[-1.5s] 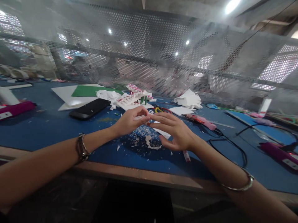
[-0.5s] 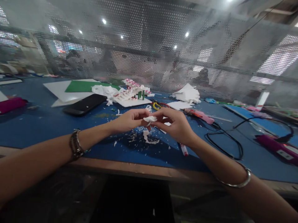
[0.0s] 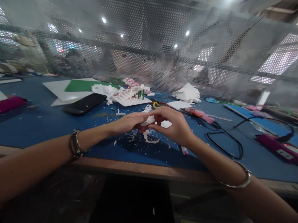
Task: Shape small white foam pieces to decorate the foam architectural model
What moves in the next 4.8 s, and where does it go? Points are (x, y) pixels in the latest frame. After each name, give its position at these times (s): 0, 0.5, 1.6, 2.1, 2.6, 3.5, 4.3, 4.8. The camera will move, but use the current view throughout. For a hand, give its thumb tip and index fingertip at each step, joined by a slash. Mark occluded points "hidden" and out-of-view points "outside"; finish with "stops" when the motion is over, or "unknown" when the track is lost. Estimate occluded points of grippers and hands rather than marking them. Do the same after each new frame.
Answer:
rolled white foam strip: (149, 121) (150, 118) (148, 121) (146, 125) (146, 129) stops
left hand: (150, 117)/(150, 127) (155, 119)/(151, 126) (150, 118)/(157, 114) (149, 118)/(150, 117) (147, 124)/(146, 124) (149, 123)/(145, 124) (149, 121)/(147, 121) (148, 122)/(146, 122)
right hand: (149, 126)/(147, 117) (149, 123)/(148, 118) (151, 121)/(148, 120) (151, 126)/(148, 125) (151, 134)/(148, 133) (150, 134)/(145, 135) (151, 131)/(148, 131) (151, 132)/(148, 132)

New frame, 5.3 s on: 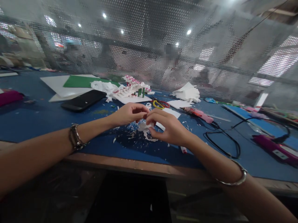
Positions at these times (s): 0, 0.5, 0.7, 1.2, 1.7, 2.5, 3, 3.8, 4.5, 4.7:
left hand: (149, 116)/(148, 117) (149, 119)/(146, 119) (150, 120)/(146, 120) (148, 118)/(145, 119) (148, 115)/(151, 115) (149, 117)/(147, 118) (150, 119)/(147, 120) (150, 115)/(148, 116) (153, 115)/(153, 123) (154, 116)/(151, 126)
right hand: (151, 128)/(148, 128) (151, 128)/(148, 127) (150, 130)/(147, 128) (150, 130)/(147, 129) (154, 122)/(150, 121) (152, 128)/(148, 127) (150, 129)/(146, 129) (151, 125)/(148, 125) (151, 119)/(149, 117) (151, 119)/(149, 117)

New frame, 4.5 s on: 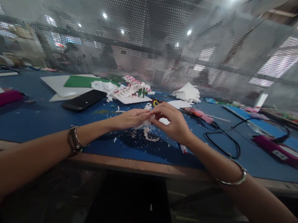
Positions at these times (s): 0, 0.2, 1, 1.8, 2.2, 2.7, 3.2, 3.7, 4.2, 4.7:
rolled white foam strip: (145, 123) (145, 123) (150, 117) (149, 121) (146, 133) (150, 129) (153, 117) (145, 114) (133, 115) (149, 113)
scissors with red and yellow handles: (158, 103) (158, 103) (158, 103) (158, 103) (158, 103) (158, 103) (158, 103) (157, 103) (158, 101) (169, 105)
left hand: (153, 115)/(154, 123) (154, 116)/(151, 126) (153, 119)/(148, 126) (156, 123)/(143, 132) (157, 128)/(141, 139) (158, 127)/(149, 136) (158, 124)/(150, 131) (148, 115)/(138, 120) (135, 117)/(126, 120) (149, 116)/(153, 120)
right hand: (152, 119)/(149, 117) (151, 120)/(149, 118) (152, 118)/(150, 116) (153, 118)/(153, 124) (148, 130)/(156, 135) (150, 124)/(155, 130) (151, 122)/(159, 130) (157, 101)/(159, 99) (158, 101)/(160, 99) (171, 108)/(170, 107)

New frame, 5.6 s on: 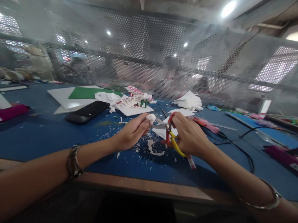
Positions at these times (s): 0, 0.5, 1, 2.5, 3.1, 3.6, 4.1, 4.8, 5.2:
rolled white foam strip: (150, 118) (152, 121) (151, 120) (153, 128) (155, 128) (149, 129) (147, 134) hidden hidden
scissors with red and yellow handles: (169, 130) (167, 137) (164, 137) (166, 139) (169, 137) (169, 140) (170, 142) (175, 129) (173, 120)
left hand: (150, 121)/(149, 128) (152, 124)/(151, 132) (147, 124)/(147, 132) (154, 131)/(150, 140) (156, 128)/(152, 137) (150, 134)/(141, 132) (147, 137)/(140, 135) (143, 128)/(135, 133) (143, 126)/(146, 121)
right hand: (163, 137)/(169, 127) (155, 142)/(165, 133) (154, 137)/(164, 140) (148, 140)/(165, 138) (153, 137)/(168, 138) (152, 141)/(166, 141) (151, 143)/(164, 147) (160, 130)/(174, 135) (173, 121)/(178, 124)

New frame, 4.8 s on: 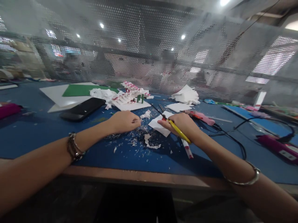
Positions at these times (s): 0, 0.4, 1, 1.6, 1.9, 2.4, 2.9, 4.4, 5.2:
small white foam bud: hidden (141, 119) (148, 116) (151, 126) (150, 127) (152, 127) (151, 127) (152, 129) (152, 130)
scissors with red and yellow handles: (170, 122) (169, 114) (161, 109) stops
white marker pen with pink end: (186, 147) (186, 147) (186, 147) (186, 147) (186, 147) (185, 146) (189, 143) (183, 128) (183, 130)
left hand: (139, 123)/(131, 128) (140, 121)/(142, 116) (147, 118)/(150, 118) (149, 127)/(154, 128) (148, 126)/(151, 128) (152, 129)/(151, 127) (151, 129)/(153, 129) (150, 131)/(153, 128) (152, 131)/(154, 131)
right hand: (156, 123)/(170, 129) (168, 115)/(174, 117) (160, 107)/(161, 106) (177, 121)/(171, 127) (178, 124)/(169, 129) (180, 125)/(174, 133) (181, 123)/(177, 128) (167, 120)/(162, 124) (164, 123)/(160, 126)

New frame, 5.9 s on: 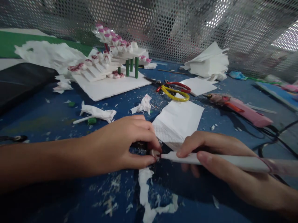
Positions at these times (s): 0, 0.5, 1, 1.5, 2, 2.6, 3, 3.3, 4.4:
white marker pen with pink end: (230, 162) (231, 171) (232, 164) (195, 170) (199, 173) (189, 174) (260, 155) (242, 158) (237, 162)
left hand: (153, 157)/(158, 158) (153, 157)/(160, 154) (155, 159)/(157, 154) (160, 156)/(160, 154) (154, 154)/(158, 155) (156, 163)/(159, 158) (156, 162)/(164, 146) (160, 169)/(159, 152) (156, 158)/(157, 156)
right hand: (190, 152)/(179, 160) (194, 164)/(180, 164) (200, 160)/(180, 158) (165, 167)/(173, 158) (170, 159)/(169, 157) (163, 163)/(163, 157) unknown

